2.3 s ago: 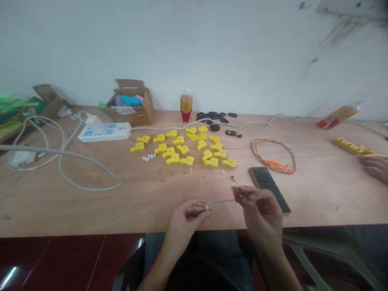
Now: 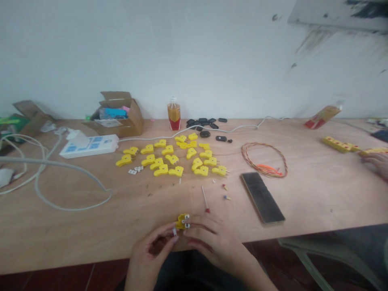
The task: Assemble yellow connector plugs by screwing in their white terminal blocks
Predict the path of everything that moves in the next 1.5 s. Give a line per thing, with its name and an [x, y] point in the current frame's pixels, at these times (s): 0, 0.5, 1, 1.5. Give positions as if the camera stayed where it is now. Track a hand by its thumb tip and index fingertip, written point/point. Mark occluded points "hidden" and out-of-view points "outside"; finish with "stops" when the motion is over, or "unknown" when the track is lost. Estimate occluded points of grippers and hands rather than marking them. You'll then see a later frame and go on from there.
red-handled screwdriver: [207, 208] [207, 208] [212, 208] [213, 221]
left hand: [177, 235]/[176, 228] [175, 227]/[179, 218] [176, 230]/[180, 222] [178, 228]/[180, 222]
right hand: [192, 239]/[183, 232] [214, 228]/[199, 226] [217, 226]/[205, 224] [219, 225]/[211, 220]

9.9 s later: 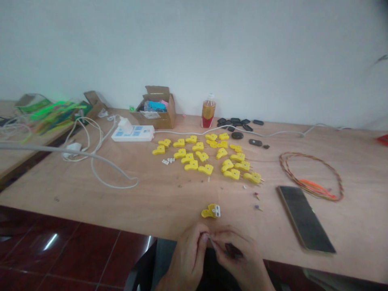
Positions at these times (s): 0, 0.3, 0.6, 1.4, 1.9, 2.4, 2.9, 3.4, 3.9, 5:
red-handled screwdriver: [226, 247] [233, 234] [257, 240] [260, 238] [260, 236] [269, 242] [261, 240] [261, 240] [227, 229] [262, 248]
small white terminal piece: [209, 235] hidden hidden hidden hidden hidden hidden hidden [211, 221] hidden
left hand: [203, 234]/[211, 241] [205, 217]/[209, 199] [210, 219]/[210, 202] [211, 220]/[211, 205] [209, 219]/[210, 208] [210, 218]/[210, 207] [211, 219]/[213, 211] [206, 218]/[212, 220] [204, 219]/[214, 223] [208, 221]/[212, 214]
right hand: [215, 240]/[209, 244] [223, 229]/[214, 228] [219, 221]/[210, 218] [217, 222]/[211, 218] [217, 222]/[209, 217] [223, 220]/[214, 218] [219, 220]/[211, 218] [219, 223]/[208, 220] [219, 227]/[209, 223] [218, 223]/[212, 220]

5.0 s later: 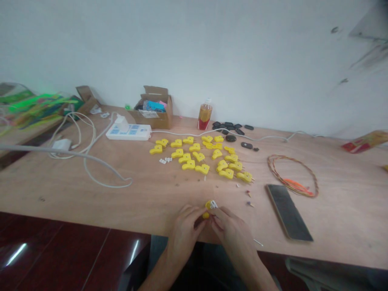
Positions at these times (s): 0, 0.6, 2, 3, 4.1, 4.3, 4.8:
red-handled screwdriver: [254, 240] [254, 238] [234, 217] [233, 227] [234, 225] [232, 224] [218, 207]
right hand: [214, 219]/[208, 217] [215, 218]/[206, 215] [222, 211]/[217, 208] [222, 220]/[215, 221] [222, 218]/[216, 214] [223, 218]/[215, 211] [217, 211]/[215, 207]

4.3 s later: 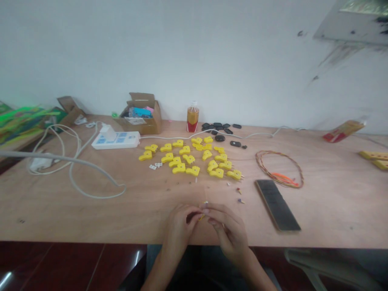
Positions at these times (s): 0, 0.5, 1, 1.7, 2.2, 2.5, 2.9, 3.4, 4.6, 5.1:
red-handled screwdriver: [219, 224] [205, 209] [207, 206] [205, 208] [206, 208] [208, 208] [208, 209] [207, 211] [204, 206] [232, 203]
right hand: [211, 219]/[202, 213] [205, 212]/[202, 209] [207, 207]/[206, 209] [208, 212]/[206, 208] [209, 212]/[208, 208] [207, 209]/[212, 212] [209, 211]/[211, 212] [211, 212]/[210, 213] [206, 207]/[203, 207] [239, 204]/[248, 203]

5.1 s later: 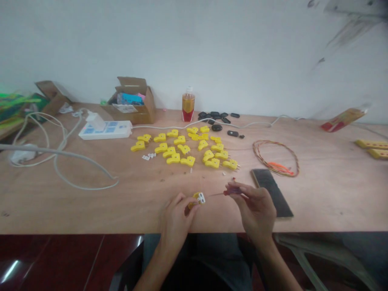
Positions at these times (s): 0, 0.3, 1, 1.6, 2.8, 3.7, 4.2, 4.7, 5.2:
red-handled screwdriver: [226, 192] [222, 190] [209, 184] [207, 184] [209, 182] [209, 180] [209, 181] [211, 183] [212, 184]
left hand: [194, 204]/[196, 203] [196, 204]/[197, 205] [196, 202]/[198, 204] [196, 204]/[198, 202] [195, 203]/[198, 202] [195, 203]/[198, 202] [199, 203]/[196, 194] [203, 200]/[203, 192] [202, 201]/[202, 193]
right hand: [234, 194]/[243, 192] [229, 193]/[238, 189] [208, 192]/[212, 184] [210, 185]/[205, 180] [209, 186]/[204, 177] [212, 181]/[209, 172] [212, 183]/[208, 171] [215, 185]/[209, 175] [214, 185]/[211, 178]

